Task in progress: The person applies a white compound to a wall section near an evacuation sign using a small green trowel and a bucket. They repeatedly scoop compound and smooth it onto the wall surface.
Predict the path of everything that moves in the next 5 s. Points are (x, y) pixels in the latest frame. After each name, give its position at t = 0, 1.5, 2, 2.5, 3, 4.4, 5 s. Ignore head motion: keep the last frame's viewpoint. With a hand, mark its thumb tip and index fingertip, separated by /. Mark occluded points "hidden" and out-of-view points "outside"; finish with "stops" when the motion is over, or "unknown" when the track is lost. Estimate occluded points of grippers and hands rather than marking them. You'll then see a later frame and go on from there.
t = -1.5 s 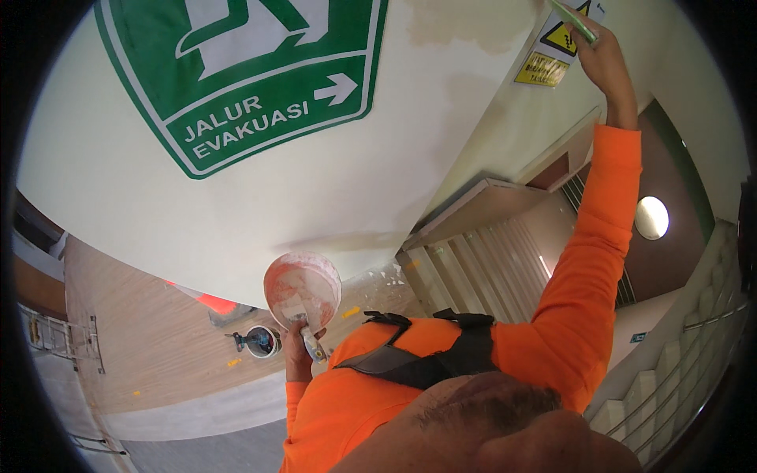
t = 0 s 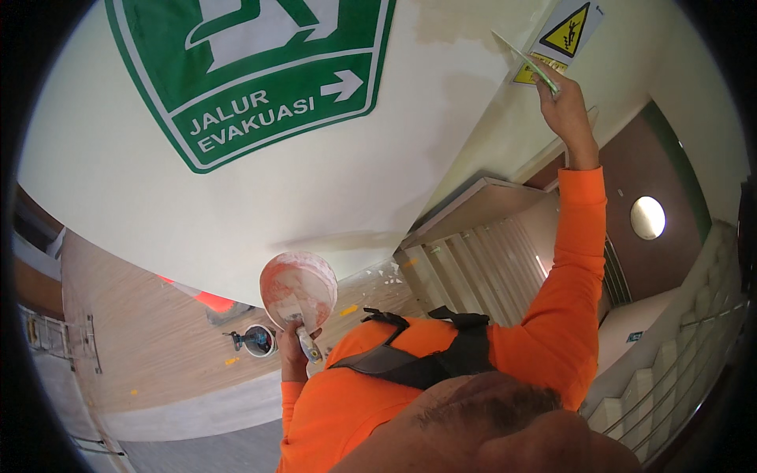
green plastic scraper: (529, 63) (573, 43) (532, 20) (563, 21) (563, 39) (614, 67) (608, 86)
small pink compound bucket: (298, 291) (329, 281) (300, 296) (293, 291) (344, 259) (464, 228) (494, 213)
metal putty knife: (304, 337) (334, 328) (305, 343) (298, 338) (349, 305) (471, 269) (502, 253)
left hand: (297, 322)/(292, 309) (329, 312)/(323, 300) (299, 327)/(295, 314) (292, 322)/(289, 311) (343, 289)/(334, 278) (471, 253)/(456, 246) (501, 236)/(489, 233)
right hand: (540, 71)/(534, 51) (571, 52)/(573, 41) (523, 28)/(542, 11) (560, 40)/(561, 11) (575, 60)/(565, 34) (622, 85)/(619, 72) (615, 100)/(614, 87)

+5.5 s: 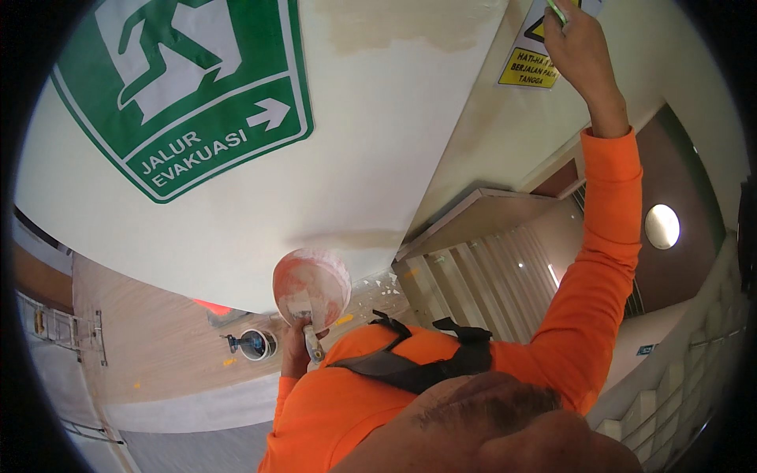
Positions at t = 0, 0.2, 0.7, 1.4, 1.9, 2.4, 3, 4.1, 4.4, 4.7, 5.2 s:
green plastic scraper: (556, 11) (503, 10) (472, 67) (578, 82) (623, 96) (574, 53) (536, 19) outside (479, 14) outside (542, 3)
small pink compound bucket: (311, 287) (290, 287) (287, 295) (374, 289) (418, 282) (390, 248) (395, 213) (320, 237) (299, 247) (297, 255) (314, 259)
metal putty knife: (309, 336) (287, 333) (283, 341) (371, 341) (416, 334) (393, 299) (398, 258) (314, 284) (291, 294) (288, 303) (306, 308)
left hand: (306, 318)/(305, 306) (283, 316)/(285, 305) (278, 324)/(280, 311) (372, 322)/(364, 310) (417, 316)/(409, 305) (390, 278)/(381, 269) (395, 240)/(386, 233) (314, 265)/(311, 255) (290, 276)/(290, 264) (287, 285)/(289, 274) (305, 289)/(306, 280)
right hand: (553, 16)/outside (508, 23)/outside (477, 79)/(462, 46) (639, 51)/(628, 24) (629, 112)/(623, 90) (575, 71)/(579, 50) (538, 39)/(537, 21) (516, 10)/outside (492, 30)/(482, 6) outside (543, 17)/outside

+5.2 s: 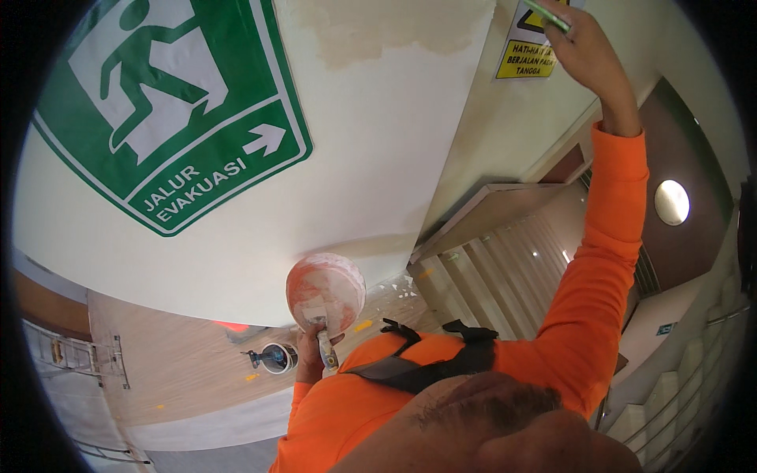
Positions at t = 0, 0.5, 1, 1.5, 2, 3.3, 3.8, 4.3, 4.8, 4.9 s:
green plastic scraper: (545, 14) (544, 73) (426, 45) (190, 101) (184, 188) (300, 342) (313, 343) (542, 182) (535, 50) (522, 40)
small pink compound bucket: (325, 293) (320, 323) (267, 348) (217, 358) (219, 372) (280, 330) (278, 329) (315, 348) (332, 335) (328, 333)
metal putty knife: (323, 342) (319, 370) (269, 391) (220, 394) (224, 408) hidden hidden (303, 390) (326, 384) (323, 382)
left hand: (320, 325)/(320, 314) (316, 356)/(313, 339) (263, 378)/(266, 365) (213, 382)/(217, 371) (218, 398)/(220, 384) (278, 349)/(263, 331) (272, 347)/(262, 330) (301, 378)/(297, 359) (323, 369)/(317, 350) (320, 367)/(314, 348)
right hand: (547, 32)/(525, 7) (554, 94)/(544, 65) (417, 78)/(430, 35) (183, 138)/(204, 80) (189, 223)/(200, 179) (311, 346)/(305, 336) (316, 345)/(317, 334) (518, 219)/(541, 176) (515, 93)/(539, 52) (509, 83)/(528, 41)

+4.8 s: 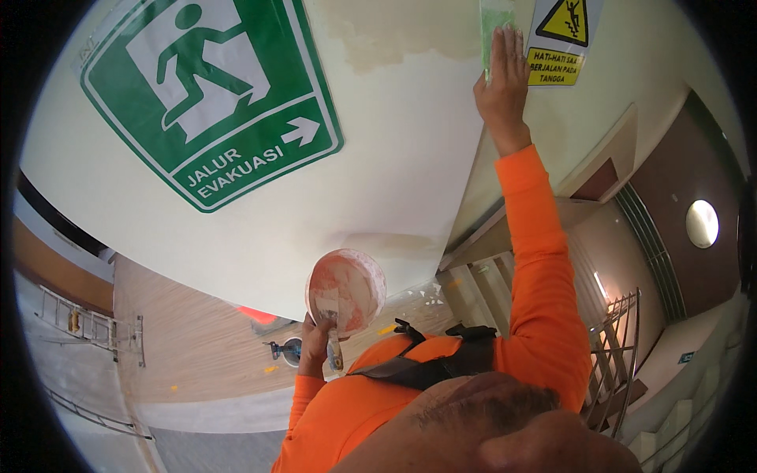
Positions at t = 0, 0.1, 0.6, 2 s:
green plastic scraper: (497, 30) (488, 24) (490, 24) (523, 33)
small pink compound bucket: (345, 291) (342, 291) (361, 265) (390, 252)
metal putty knife: (332, 339) (330, 338) (351, 310) (381, 295)
left hand: (332, 322)/(329, 306) (329, 321)/(327, 304) (349, 291)/(348, 280) (379, 276)/(374, 263)
right hand: (491, 66)/(495, 29) (487, 60)/(488, 23) (495, 54)/(489, 24) (531, 39)/(533, 26)

